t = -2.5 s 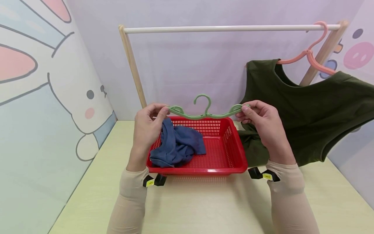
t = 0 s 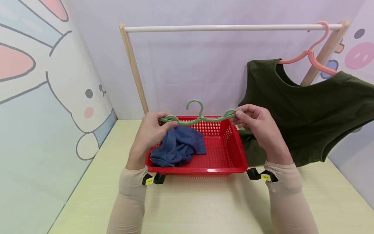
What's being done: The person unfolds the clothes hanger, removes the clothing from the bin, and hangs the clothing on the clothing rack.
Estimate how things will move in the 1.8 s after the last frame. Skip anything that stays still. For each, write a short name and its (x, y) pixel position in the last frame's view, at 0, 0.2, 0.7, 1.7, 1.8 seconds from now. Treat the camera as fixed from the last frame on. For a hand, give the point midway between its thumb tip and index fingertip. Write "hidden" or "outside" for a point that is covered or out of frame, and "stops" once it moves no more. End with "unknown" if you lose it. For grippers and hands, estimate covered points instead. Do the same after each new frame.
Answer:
green folding clothes hanger: (201, 118) (201, 120) (204, 125) stops
right hand: (236, 113) (235, 113) (226, 120) (222, 133) (222, 133)

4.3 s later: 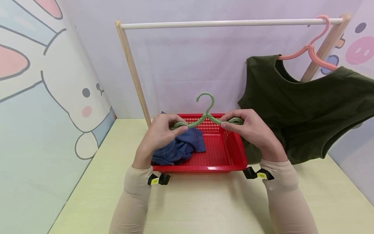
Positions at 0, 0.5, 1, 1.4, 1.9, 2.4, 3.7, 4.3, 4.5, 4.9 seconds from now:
green folding clothes hanger: (207, 115) (207, 114) (208, 113) (207, 114) (205, 113) (203, 114) (201, 110) (200, 109) (200, 109) (195, 106)
left hand: (188, 130) (189, 129) (189, 128) (193, 126) (195, 125) (193, 125) (191, 122) (190, 121) (190, 121) (185, 118)
right hand: (223, 125) (223, 125) (224, 124) (222, 125) (221, 124) (225, 122) (227, 113) (232, 107) (235, 107) (243, 104)

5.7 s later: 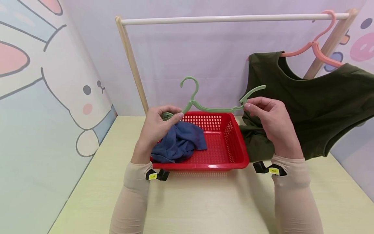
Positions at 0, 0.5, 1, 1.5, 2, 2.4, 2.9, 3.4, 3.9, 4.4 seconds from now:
green folding clothes hanger: (192, 102) (199, 113) (199, 114) (197, 111) (192, 103) (190, 100) (191, 99) (194, 101) (198, 101) (200, 104)
left hand: (182, 114) (187, 124) (186, 123) (186, 120) (182, 115) (181, 113) (181, 113) (185, 114) (180, 112) (179, 116)
right hand: (247, 103) (249, 98) (241, 104) (243, 104) (242, 104) (241, 105) (239, 116) (243, 118) (248, 118) (250, 118)

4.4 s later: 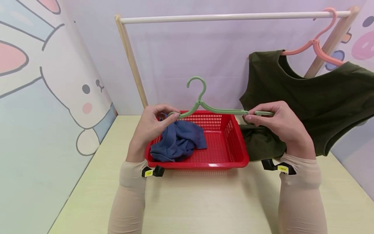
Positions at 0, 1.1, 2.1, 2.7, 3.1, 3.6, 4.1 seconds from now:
green folding clothes hanger: (199, 103) (201, 99) (215, 90) (222, 86) (222, 87) (221, 86) (218, 89)
left hand: (178, 115) (171, 104) (161, 103) (162, 111) (165, 113) (168, 117) (171, 119)
right hand: (250, 117) (252, 115) (265, 111) (271, 110) (271, 110) (270, 110) (268, 109)

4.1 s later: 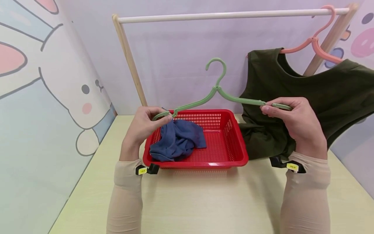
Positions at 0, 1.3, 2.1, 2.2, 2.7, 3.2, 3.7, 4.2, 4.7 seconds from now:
green folding clothes hanger: (217, 88) (218, 98) (230, 111) (230, 111) (231, 114) (238, 110) (244, 110) (250, 106) (251, 105)
left hand: (170, 118) (170, 117) (181, 121) (182, 121) (182, 121) (182, 121) (177, 119) (169, 115) (161, 111)
right hand: (267, 108) (262, 99) (231, 113) (231, 112) (232, 115) (238, 111) (245, 110) (252, 106) (253, 105)

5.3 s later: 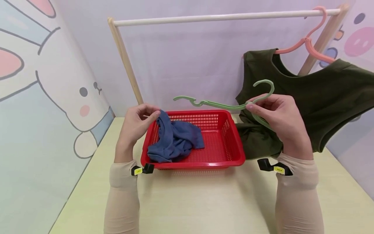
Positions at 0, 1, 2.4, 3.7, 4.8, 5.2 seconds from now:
green folding clothes hanger: (248, 104) (249, 104) (248, 105) (246, 105) (248, 104) (241, 100)
blue garment: (174, 140) (174, 139) (174, 140) (174, 140) (182, 137) (176, 141)
left hand: (158, 112) (155, 112) (156, 151) (166, 135) (178, 151) (167, 146)
right hand: (250, 104) (251, 105) (251, 105) (248, 106) (251, 104) (243, 99)

